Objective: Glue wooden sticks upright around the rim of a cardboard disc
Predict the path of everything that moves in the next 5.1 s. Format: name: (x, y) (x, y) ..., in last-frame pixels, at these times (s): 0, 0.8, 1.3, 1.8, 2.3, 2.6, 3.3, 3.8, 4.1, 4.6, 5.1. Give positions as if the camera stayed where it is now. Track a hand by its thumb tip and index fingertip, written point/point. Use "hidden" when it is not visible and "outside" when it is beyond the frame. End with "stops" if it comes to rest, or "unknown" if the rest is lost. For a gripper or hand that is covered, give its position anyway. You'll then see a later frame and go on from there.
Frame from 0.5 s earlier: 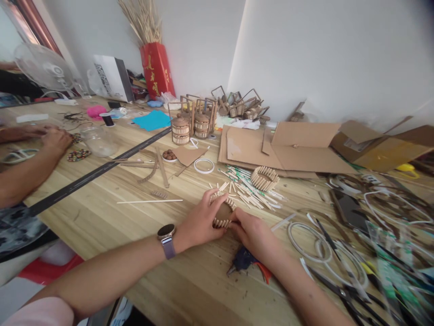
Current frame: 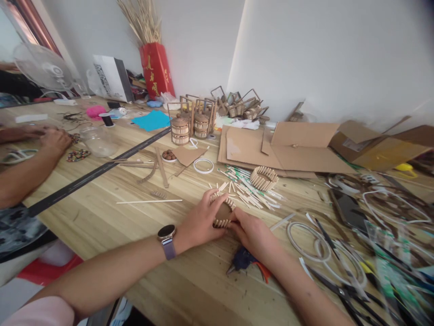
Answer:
blue hot glue gun: (245, 259) (245, 259) (252, 247) (258, 221) (261, 219) (263, 220) (261, 223) stops
left hand: (223, 229)/(229, 194) (223, 231)/(225, 191) (221, 226)/(224, 189) stops
right hand: (232, 223)/(231, 226) (277, 264)/(280, 267) (267, 256)/(267, 259) (262, 227)/(263, 230) (257, 231)/(257, 228) (253, 232)/(254, 234) (252, 231)/(253, 232) (250, 231)/(247, 231) stops

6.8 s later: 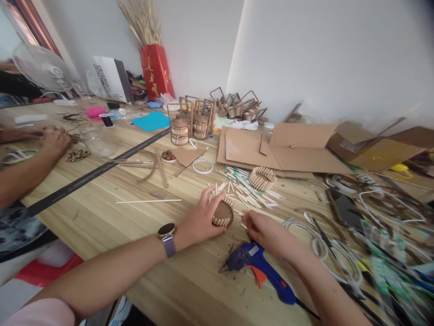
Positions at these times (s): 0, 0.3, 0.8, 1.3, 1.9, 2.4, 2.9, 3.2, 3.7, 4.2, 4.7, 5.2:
blue hot glue gun: (256, 260) (256, 260) (256, 260) (256, 260) (256, 260) (256, 260) (255, 257) (250, 242) (257, 219) (262, 218) (265, 219) (261, 223)
short wooden stick: (244, 226) (248, 214) (233, 224) (231, 223) (231, 223) hidden hidden hidden hidden hidden hidden hidden
right hand: (254, 230)/(244, 226) (249, 217)/(247, 222) (235, 224)/(231, 228) (233, 224)/(229, 229) (233, 223)/(230, 227) (243, 226)/(244, 228) (266, 268)/(269, 270) (263, 253)/(265, 254) (259, 234)/(262, 234) (253, 232)/(254, 235) (252, 226)/(257, 236) (248, 231)/(256, 237)

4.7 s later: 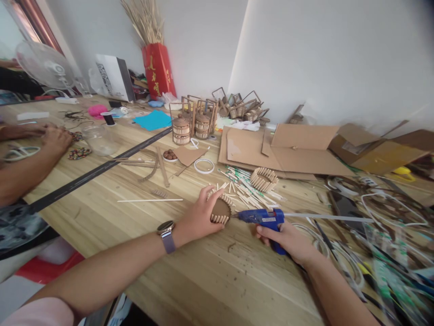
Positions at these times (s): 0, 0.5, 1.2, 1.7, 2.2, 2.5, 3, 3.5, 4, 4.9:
cardboard disc rimmed with wooden sticks: (220, 210) (219, 209) (219, 209) (219, 209) (219, 209) (219, 209) (220, 210) (221, 208) (225, 214) (223, 219)
blue hot glue gun: (267, 220) (263, 224) (261, 223) (261, 223) (260, 223) (260, 223) (260, 254) (256, 256) (257, 256) (281, 256)
left hand: (221, 225)/(225, 189) (219, 223)/(223, 188) (219, 223)/(224, 187) (219, 224)/(223, 188) (219, 223)/(223, 188) (219, 223)/(223, 188) (220, 225)/(224, 190) (225, 226)/(221, 184) (228, 234)/(224, 188) (219, 234)/(235, 198)
right hand: (254, 227)/(258, 237) (250, 232)/(257, 238) (249, 231)/(251, 236) (249, 230)/(252, 237) (248, 230)/(253, 237) (248, 229)/(255, 237) (260, 249)/(259, 270) (250, 251)/(272, 279) (251, 256)/(267, 278) (261, 261)/(261, 263)

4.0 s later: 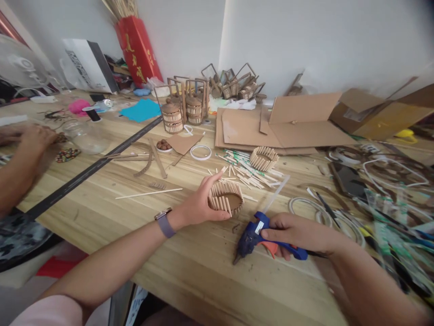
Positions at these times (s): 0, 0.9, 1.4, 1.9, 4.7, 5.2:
blue hot glue gun: (261, 234) (282, 230) (273, 234) (269, 235) (274, 247) (274, 247)
left hand: (231, 217)/(223, 172) (222, 218)/(235, 181) (222, 218)/(235, 183) (222, 219)/(236, 183) (222, 214)/(231, 180) (221, 216)/(232, 181)
right hand: (256, 235)/(273, 252) (266, 238)/(266, 239) (261, 240)/(260, 238) (258, 242)/(262, 242) unknown

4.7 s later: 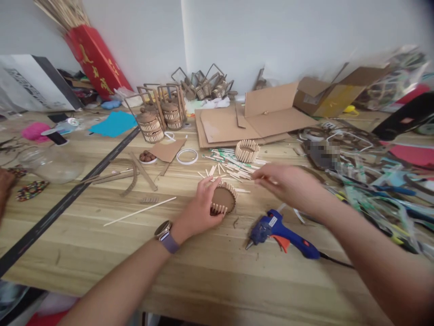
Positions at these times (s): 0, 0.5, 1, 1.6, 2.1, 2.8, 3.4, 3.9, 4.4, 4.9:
blue hot glue gun: (277, 231) (277, 231) (277, 231) (277, 231) (277, 231) (277, 231) (276, 230) (282, 198) (280, 211) (271, 218)
short wooden stick: (239, 190) (241, 192) (233, 208) (229, 211) (230, 209) hidden hidden hidden hidden hidden
left hand: (220, 213)/(223, 179) (221, 214)/(224, 179) (223, 216)/(225, 178) (226, 217)/(223, 176) (229, 215)/(226, 174) (227, 213)/(228, 176) stops

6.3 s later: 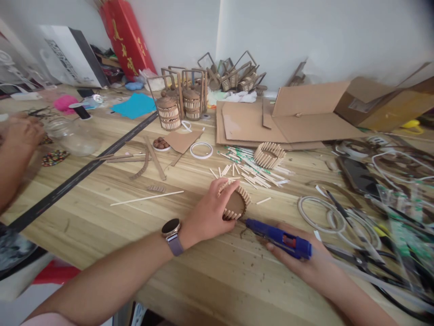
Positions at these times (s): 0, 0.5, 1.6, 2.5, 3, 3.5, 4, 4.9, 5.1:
blue hot glue gun: (283, 239) (280, 251) (270, 254) (270, 254) (270, 254) (270, 254) (270, 254) (293, 216) (299, 214)
short wooden stick: (264, 200) (264, 200) (266, 202) (242, 215) (240, 216) hidden hidden hidden hidden
right hand: (265, 240)/(268, 248) (279, 246)/(282, 264) (268, 202)/(266, 209) (245, 214)/(243, 219) (242, 210)/(245, 217) (241, 210)/(246, 218) (258, 227)/(270, 236) (295, 235)/(290, 224) (291, 229)/(290, 217)

